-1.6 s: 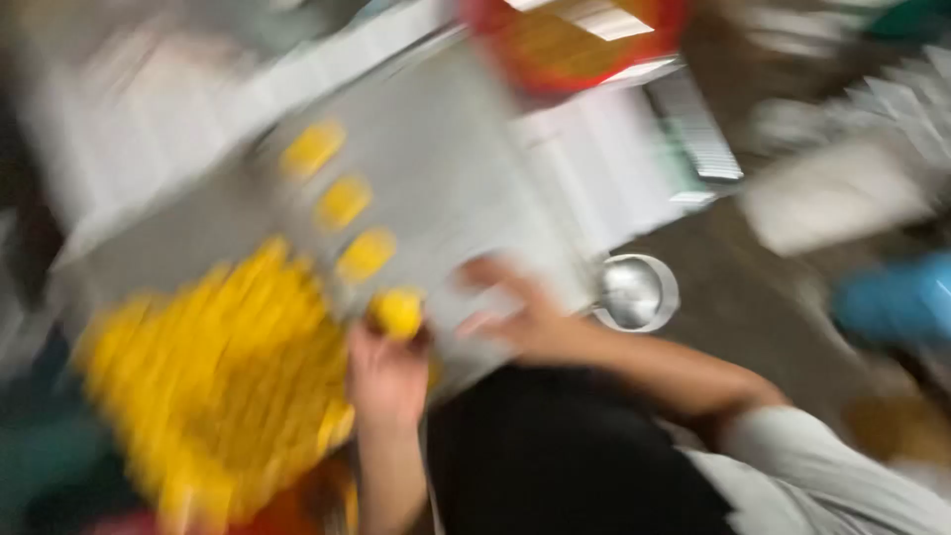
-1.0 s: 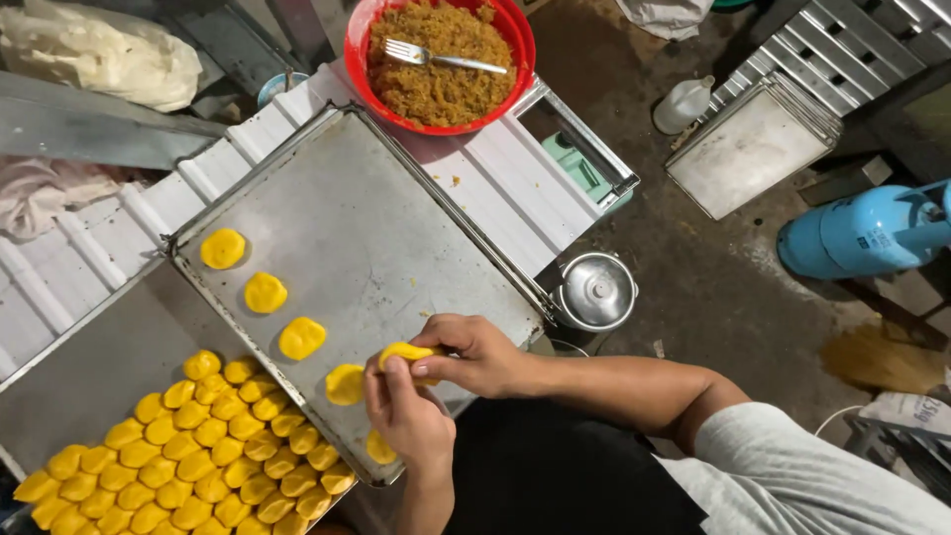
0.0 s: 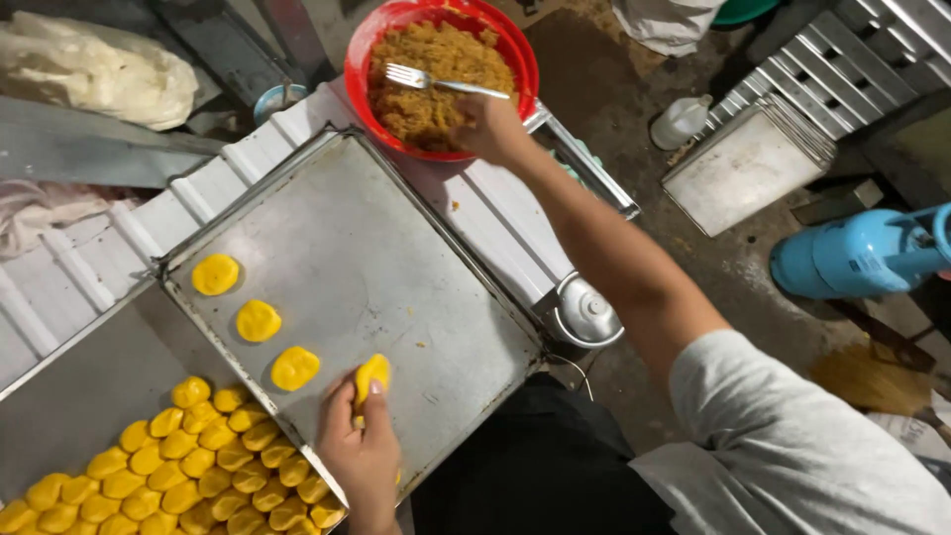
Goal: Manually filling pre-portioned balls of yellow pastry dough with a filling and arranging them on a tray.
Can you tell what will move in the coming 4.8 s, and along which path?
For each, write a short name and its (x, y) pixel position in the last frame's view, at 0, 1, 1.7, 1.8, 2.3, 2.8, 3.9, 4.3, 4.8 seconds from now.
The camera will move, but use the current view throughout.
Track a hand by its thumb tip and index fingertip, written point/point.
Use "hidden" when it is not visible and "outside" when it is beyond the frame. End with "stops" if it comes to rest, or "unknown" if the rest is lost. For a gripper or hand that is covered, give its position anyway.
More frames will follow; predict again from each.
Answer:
yellow dough ball: (371, 380) (386, 357) (365, 351) (367, 352) (372, 361) (389, 364) (402, 393) (399, 372) (410, 362)
left hand: (375, 391)/(364, 379) (372, 372)/(366, 347) (343, 371)/(338, 342) (347, 372)/(341, 343) (351, 379)/(343, 348) (382, 387)/(369, 341) (401, 412)/(384, 379) (408, 392)/(393, 369) (400, 376)/(390, 345)
right hand: (461, 133)/(461, 124) (464, 114)/(459, 92) (376, 352)/(353, 342) (374, 355)/(365, 352) (393, 341)/(365, 345) (387, 369)/(389, 346) (418, 422)/(390, 378) (403, 377)/(403, 374) (414, 366)/(413, 362)

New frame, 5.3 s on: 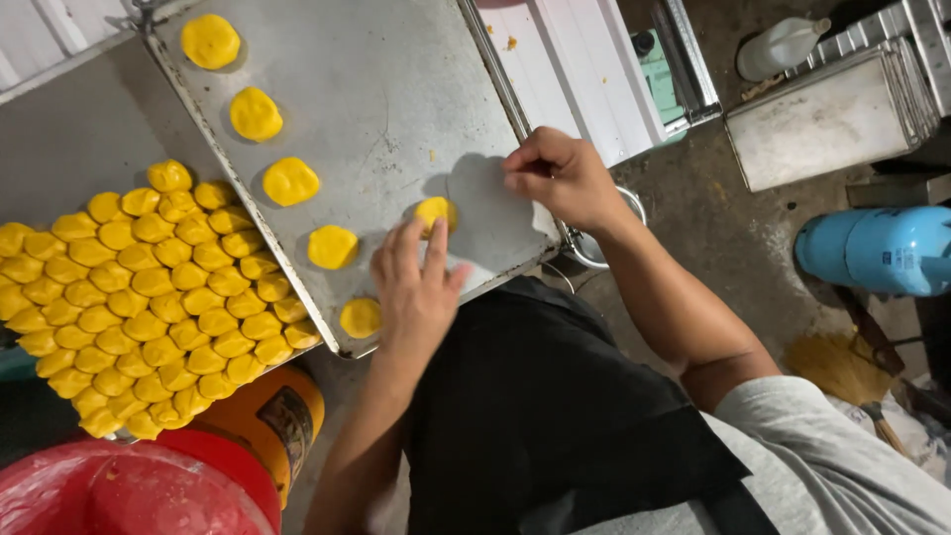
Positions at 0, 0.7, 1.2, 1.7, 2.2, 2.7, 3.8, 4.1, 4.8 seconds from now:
yellow dough ball: (434, 217) (436, 209) (331, 57) (299, 17) (298, 21) outside stops
yellow dough ball: (169, 177) (169, 177) (169, 177) (169, 177) (169, 177) (169, 177) (325, 141) (387, 111) (413, 166)
left hand: (474, 262)/(448, 220) (436, 210)/(412, 196) (344, 251)/(313, 214) (298, 319)/(290, 296) (312, 299)/(306, 276) (305, 296)/(298, 276) (327, 146)/(336, 144) (366, 107)/(370, 110) (417, 182)/(414, 165)
right hand: (507, 186)/(507, 170) (481, 195)/(478, 173) (350, 51)/(354, 32) (318, 8)/outside (319, 11)/outside (320, 55)/outside (335, 163)/(336, 139) (388, 139)/(387, 121) outside

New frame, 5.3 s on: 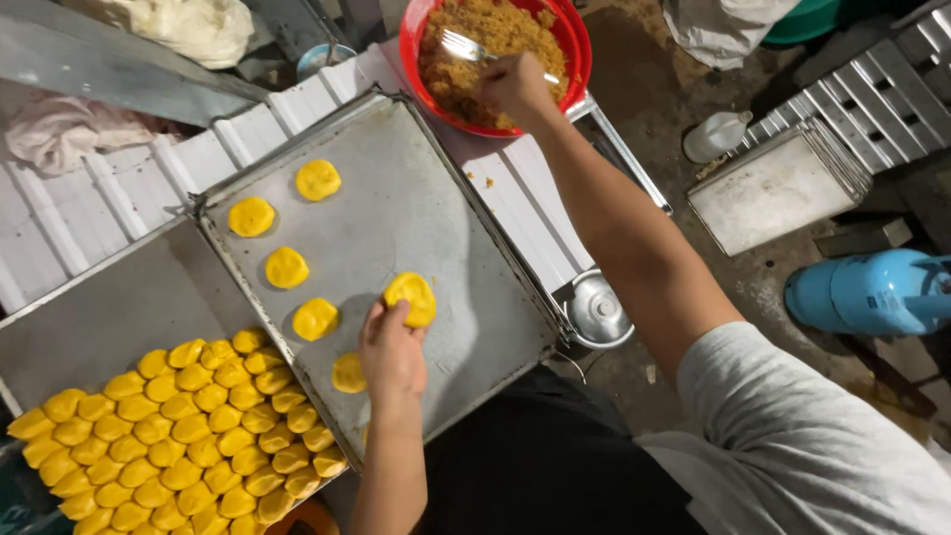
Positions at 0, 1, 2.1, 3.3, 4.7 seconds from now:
yellow dough ball: (410, 299) (419, 306) (440, 348) (427, 309) (373, 244)
left hand: (402, 306)/(406, 294) (408, 301)/(397, 277) (446, 373)/(415, 323) (437, 323)/(427, 308) (346, 336)/(325, 317)
right hand: (485, 94)/(477, 90) (455, 281)/(442, 261) (454, 374)/(434, 318) (477, 277)/(467, 261) (384, 243)/(385, 226)

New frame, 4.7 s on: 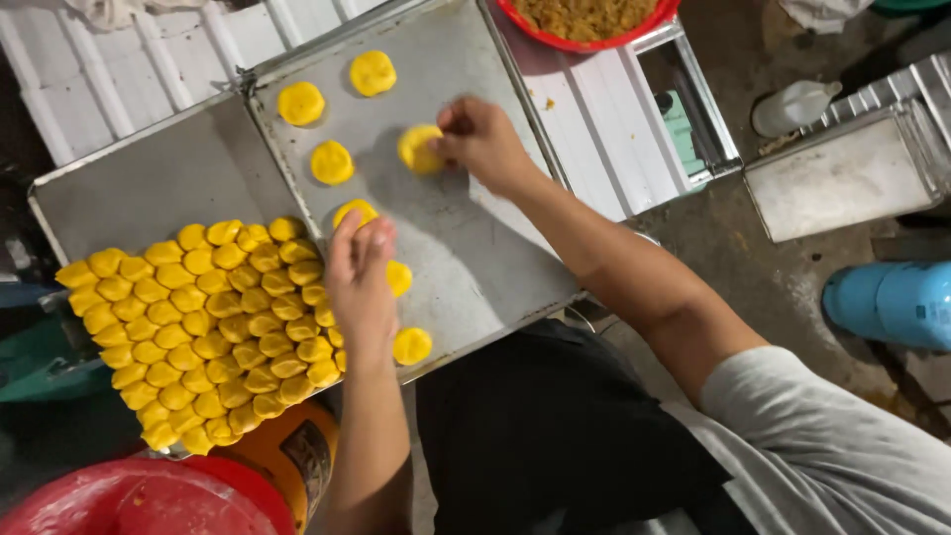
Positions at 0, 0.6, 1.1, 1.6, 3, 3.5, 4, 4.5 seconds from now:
yellow dough ball: (421, 149) (396, 130) stops
yellow dough ball: (223, 232) (223, 232) (223, 232) (228, 224) (449, 213) stops
left hand: (382, 236)/(363, 215) (355, 191)/(334, 157) (223, 240)/(202, 221) (227, 223)/(223, 215) (447, 222)/(437, 204) (448, 228)/(439, 207) (447, 227)/(441, 209) (445, 217)/(442, 203)
right hand: (431, 149)/(435, 131) (411, 127)/(413, 107) (388, 194)/(382, 128) (478, 87)/(470, 67) (555, 40)/(542, 19) (558, 62)/(550, 46) (574, 26)/(565, 17) (572, 20)/(566, 28)

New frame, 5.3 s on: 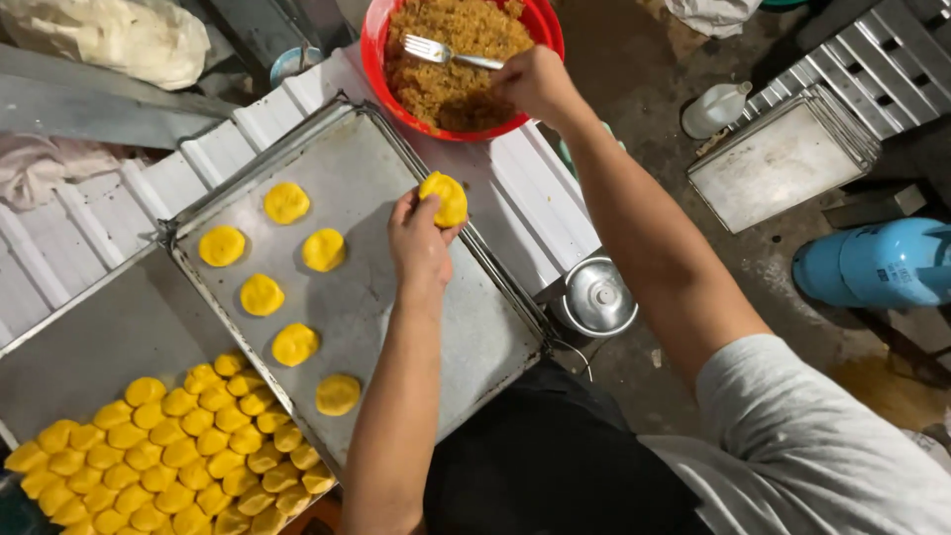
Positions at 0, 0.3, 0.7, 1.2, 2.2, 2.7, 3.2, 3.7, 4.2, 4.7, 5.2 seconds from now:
yellow dough ball: (443, 199) (434, 207) (400, 245) (374, 300) (369, 329) (383, 352) (402, 329) (400, 326) (390, 331) (396, 331) (388, 320)
left hand: (430, 201)/(425, 188) (419, 208)/(418, 190) (373, 245)/(375, 230) (342, 310)/(347, 287) (376, 375)/(337, 320) (369, 370)/(361, 343) (403, 362)/(400, 341) (386, 344)/(384, 327) (439, 375)/(400, 337) (414, 369)/(396, 331) (370, 321)/(364, 309)
right hand: (497, 89)/(491, 84) (506, 89)/(497, 85) (406, 255)/(391, 243) (367, 310)/(362, 303) (413, 352)/(381, 311) (394, 396)/(369, 345) (409, 345)/(404, 346) (408, 341)/(407, 337) (443, 318)/(433, 309) (437, 330)/(429, 321) (381, 326)/(373, 307)

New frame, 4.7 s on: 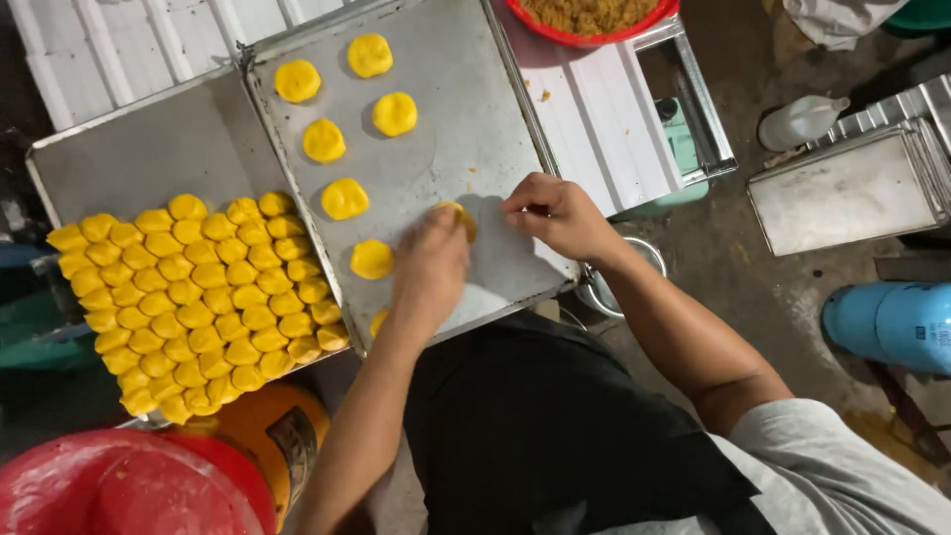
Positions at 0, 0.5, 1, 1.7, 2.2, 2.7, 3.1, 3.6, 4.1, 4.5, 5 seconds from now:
yellow dough ball: (456, 223) (457, 206) (429, 163) stops
yellow dough ball: (275, 204) (275, 204) (275, 204) (275, 204) (295, 186) (356, 172) (470, 171) (499, 188) (476, 217) (478, 186) (502, 204)
left hand: (468, 260)/(463, 219) (444, 197)/(440, 184) (335, 192)/(321, 176) (395, 228)/(355, 188) (299, 186)/(291, 180) (351, 158)/(348, 165) (456, 150)/(464, 162) (502, 202)/(496, 185) (481, 221)/(477, 209) (468, 188)/(473, 178) (499, 197)/(504, 190)
right hand: (512, 224)/(507, 213) (461, 200)/(458, 180) (436, 163)/(440, 147) (406, 221)/(401, 155) (452, 157)/(446, 110) (435, 173)/(434, 133) (477, 185)/(476, 176) (569, 119)/(551, 110) outside outside outside

